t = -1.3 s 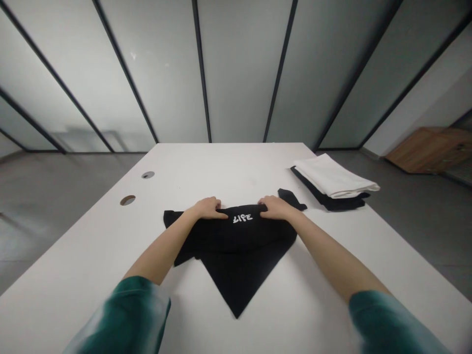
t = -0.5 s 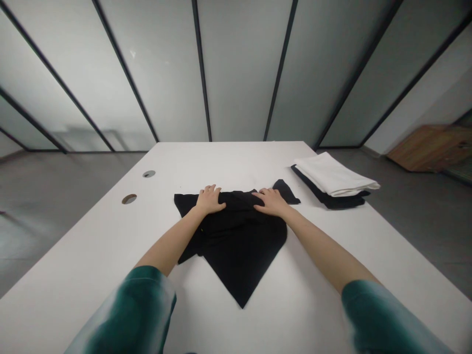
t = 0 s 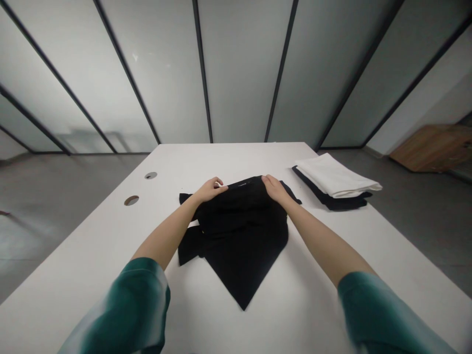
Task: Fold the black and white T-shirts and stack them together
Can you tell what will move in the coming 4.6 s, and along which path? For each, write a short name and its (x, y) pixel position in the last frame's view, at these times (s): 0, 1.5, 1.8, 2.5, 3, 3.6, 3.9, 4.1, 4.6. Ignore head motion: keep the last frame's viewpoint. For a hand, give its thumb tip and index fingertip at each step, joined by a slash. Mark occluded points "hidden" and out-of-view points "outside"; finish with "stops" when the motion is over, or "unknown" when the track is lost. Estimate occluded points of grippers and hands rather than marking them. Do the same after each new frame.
black T-shirt with white and yellow print: (239, 228) (240, 203) (239, 203) (238, 217) (242, 220) (241, 217) stops
left hand: (225, 188)/(222, 187) (216, 199)/(208, 190) (214, 204)/(211, 192) (220, 195)/(211, 188) (218, 193)/(214, 187) (213, 189)/(209, 183) (223, 190)/(217, 182) (227, 199)/(219, 189) (225, 202)/(217, 192)
right hand: (263, 177)/(261, 186) (275, 193)/(276, 186) (265, 200)/(264, 191) (274, 184)/(273, 182) (278, 166)/(281, 163) (269, 182)/(271, 180) (261, 196)/(263, 193) (262, 208)/(263, 199) (286, 184)/(288, 186)

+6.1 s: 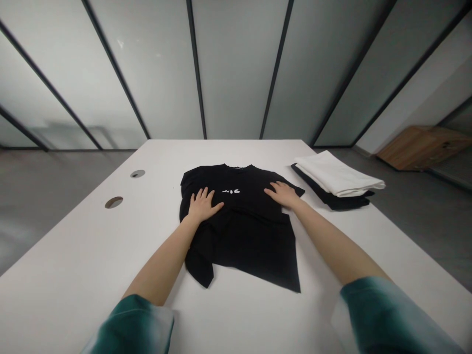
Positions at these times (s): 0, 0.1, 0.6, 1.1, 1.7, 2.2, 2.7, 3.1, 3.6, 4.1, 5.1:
left hand: (222, 203)/(213, 191) (223, 203)/(212, 191) (219, 194)/(210, 183) (220, 202)/(213, 193) (221, 202)/(214, 193) (221, 202)/(214, 193) (221, 201)/(214, 192) (224, 202)/(217, 194) (216, 196)/(215, 192) (216, 197)/(215, 193) (185, 181)/(184, 181)
right hand: (266, 188)/(271, 182) (263, 190)/(269, 182) (283, 174)/(281, 172) (284, 182)/(294, 182) (295, 175)/(296, 175) (290, 176)/(291, 176) (283, 180)/(292, 179) (294, 179)/(291, 175) (265, 179)/(259, 171) (253, 188)/(260, 180) (258, 200)/(258, 192)

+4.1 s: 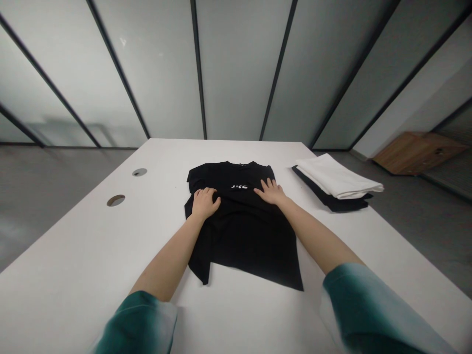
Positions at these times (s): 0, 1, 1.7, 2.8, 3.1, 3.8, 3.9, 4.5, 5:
left hand: (219, 197)/(217, 193) (188, 180)/(187, 181) (201, 170)/(201, 168) (184, 178)/(180, 172) (185, 180)/(183, 177) (217, 177)/(216, 171) (218, 185)/(214, 177) (210, 180)/(208, 177) (205, 161)/(209, 169)
right hand: (254, 189)/(261, 181) (260, 200)/(260, 193) (261, 200)/(260, 193) (260, 200)/(259, 193) (260, 200)/(259, 193) (260, 200)/(259, 192) (259, 200)/(259, 192) (273, 188)/(271, 184) (267, 167)/(267, 172)

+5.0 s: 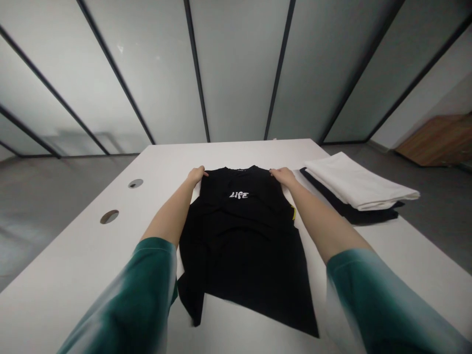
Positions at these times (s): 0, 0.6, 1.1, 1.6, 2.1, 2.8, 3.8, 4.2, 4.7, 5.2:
black T-shirt with white and yellow print: (240, 234) (241, 217) (240, 215) (238, 218) (240, 240) (240, 200) (241, 202) stops
left hand: (203, 168)/(208, 175) (208, 181)/(197, 178) (197, 237)/(193, 236) (177, 244)/(173, 224) (159, 293)/(161, 291) (203, 192)/(198, 185) (189, 213)/(181, 216) (185, 218)/(181, 213) (202, 225)/(201, 214) (235, 182)/(232, 173)
right hand: (271, 170)/(272, 176) (274, 182)/(278, 177) (286, 237)/(288, 236) (300, 243)/(299, 230) (325, 291)/(324, 296) (276, 183)/(276, 178) (303, 217)/(305, 217) (305, 220)/(303, 212) (281, 225)/(281, 211) (233, 242)/(232, 231)

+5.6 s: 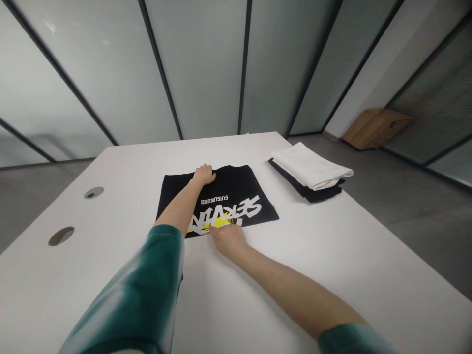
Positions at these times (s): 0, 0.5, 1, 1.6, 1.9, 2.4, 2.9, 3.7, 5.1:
black T-shirt with white and yellow print: (217, 201) (208, 207) (218, 170) (218, 205) (219, 207) (221, 207) (221, 207) (223, 208) (197, 206)
left hand: (215, 175)/(211, 170) (188, 165)/(187, 166) (177, 134)/(174, 126) (167, 221)/(165, 214) (184, 213)/(180, 206) (186, 216)/(182, 208) (185, 217)/(182, 205) (202, 233)/(194, 210) (157, 207)/(169, 202)
right hand: (216, 232)/(212, 234) (248, 208)/(242, 206) (266, 144)/(266, 142) (270, 212)/(266, 207) (251, 202)/(253, 203) (257, 204)/(258, 208) (252, 205)/(257, 201) (251, 199)/(257, 194) (174, 207)/(174, 203)

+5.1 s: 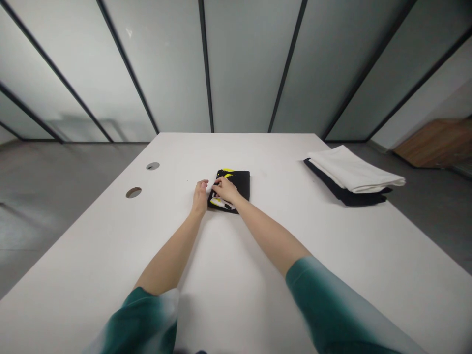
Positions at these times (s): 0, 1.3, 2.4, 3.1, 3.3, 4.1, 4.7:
black T-shirt with white and yellow print: (232, 190) (262, 186) (256, 184) (300, 179) (318, 173) (367, 154) (363, 168)
left hand: (201, 184)/(208, 182) (220, 201)/(219, 190) (221, 201)/(220, 193) stops
right hand: (212, 188)/(212, 184) (288, 186)/(289, 187) (271, 185)/(275, 182) (319, 167)/(317, 167) unknown

